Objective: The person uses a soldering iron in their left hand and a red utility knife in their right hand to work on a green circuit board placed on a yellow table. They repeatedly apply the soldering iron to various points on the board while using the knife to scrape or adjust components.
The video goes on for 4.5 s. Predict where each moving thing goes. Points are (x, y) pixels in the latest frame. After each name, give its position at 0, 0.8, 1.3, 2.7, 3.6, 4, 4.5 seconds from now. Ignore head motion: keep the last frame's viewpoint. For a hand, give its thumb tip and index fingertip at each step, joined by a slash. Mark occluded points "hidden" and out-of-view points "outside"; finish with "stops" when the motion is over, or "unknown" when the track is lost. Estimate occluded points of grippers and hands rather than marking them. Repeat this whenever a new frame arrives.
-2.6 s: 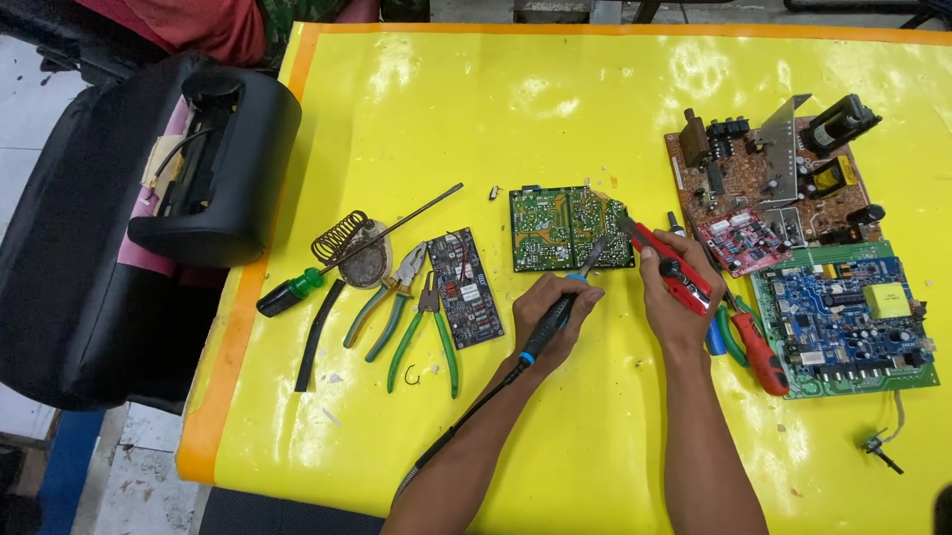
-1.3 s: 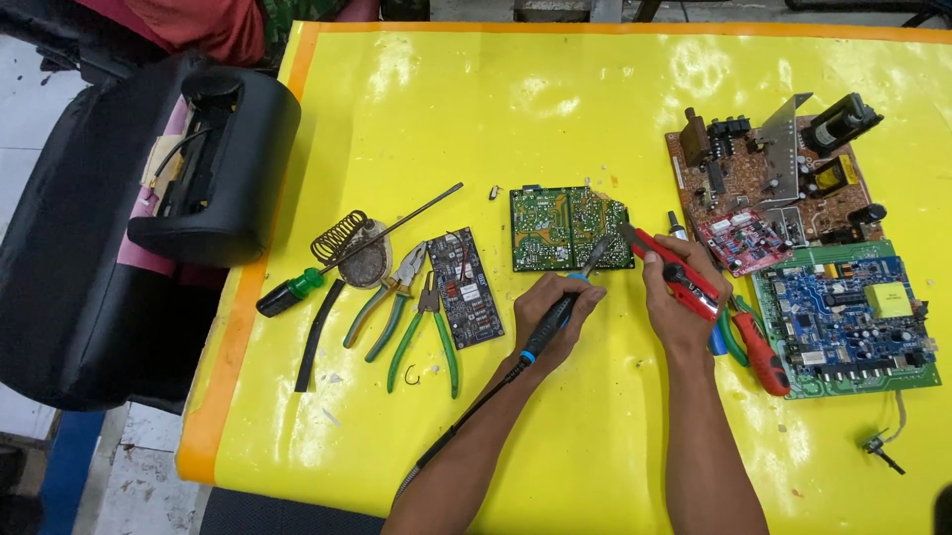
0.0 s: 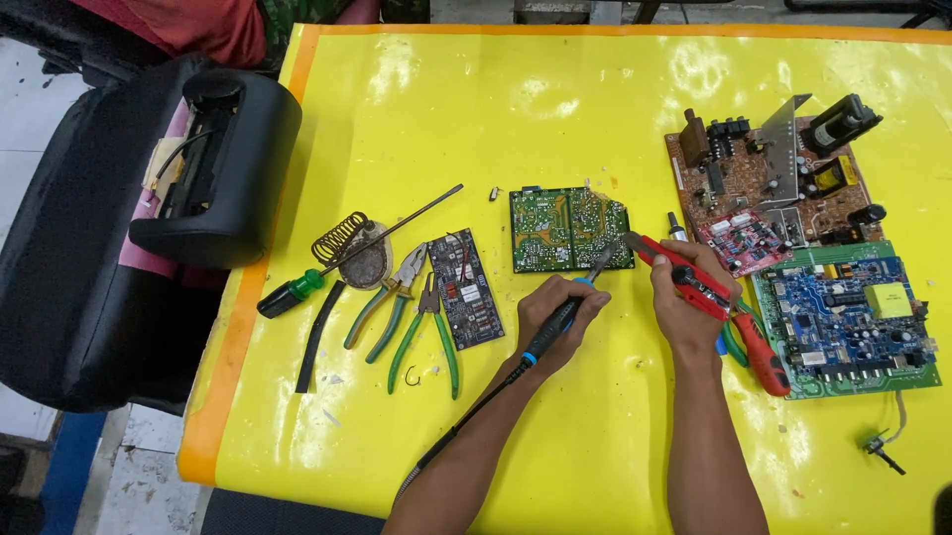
black and blue soldering iron: (562, 317) (562, 319) (556, 317) (539, 310) (529, 309) stops
red utility knife: (683, 275) (687, 274) (687, 274) (669, 280) (660, 281) (671, 277) (666, 285)
left hand: (604, 289)/(599, 294) (602, 293)/(599, 299) (594, 288)/(592, 292) (575, 278)/(573, 289) (564, 279)/(564, 292) stops
right hand: (664, 258)/(670, 244) (670, 254)/(676, 241) (670, 255)/(674, 242) (652, 261)/(655, 248) (636, 268)/(640, 253) (652, 261)/(656, 246) (644, 268)/(645, 257)

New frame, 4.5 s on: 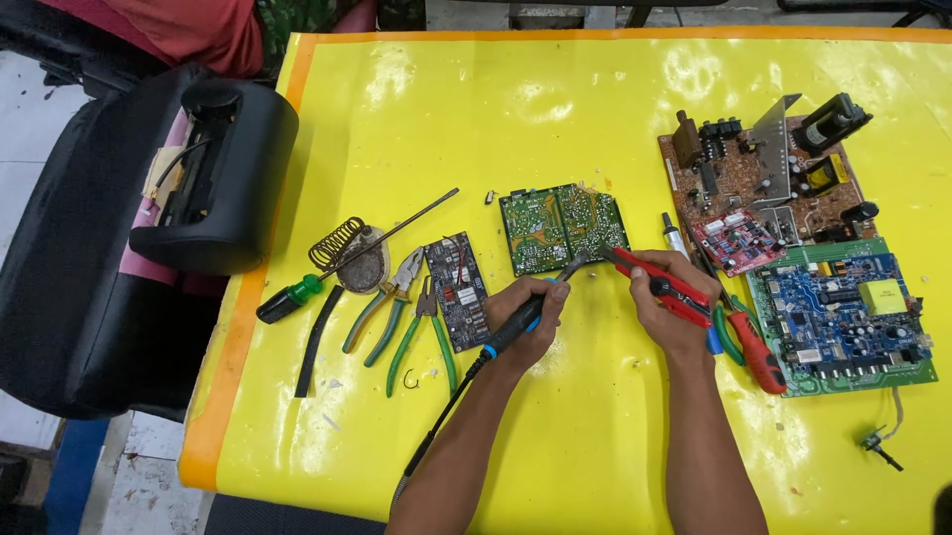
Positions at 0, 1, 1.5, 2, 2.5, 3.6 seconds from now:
black and blue soldering iron: (525, 315) (532, 318) (532, 318) (530, 317) (488, 300) (487, 298)
red utility knife: (660, 285) (669, 284) (667, 284) (674, 282) (649, 249) (642, 261)
left hand: (559, 286)/(559, 299) (571, 286)/(569, 302) (568, 285)/(568, 300) (564, 283)/(564, 298) (510, 262)/(519, 270) (507, 259)/(513, 266)
right hand: (638, 269)/(638, 257) (652, 265)/(652, 252) (644, 267)/(647, 252) (651, 264)/(657, 248) (626, 239)/(641, 217) (618, 252)/(633, 228)

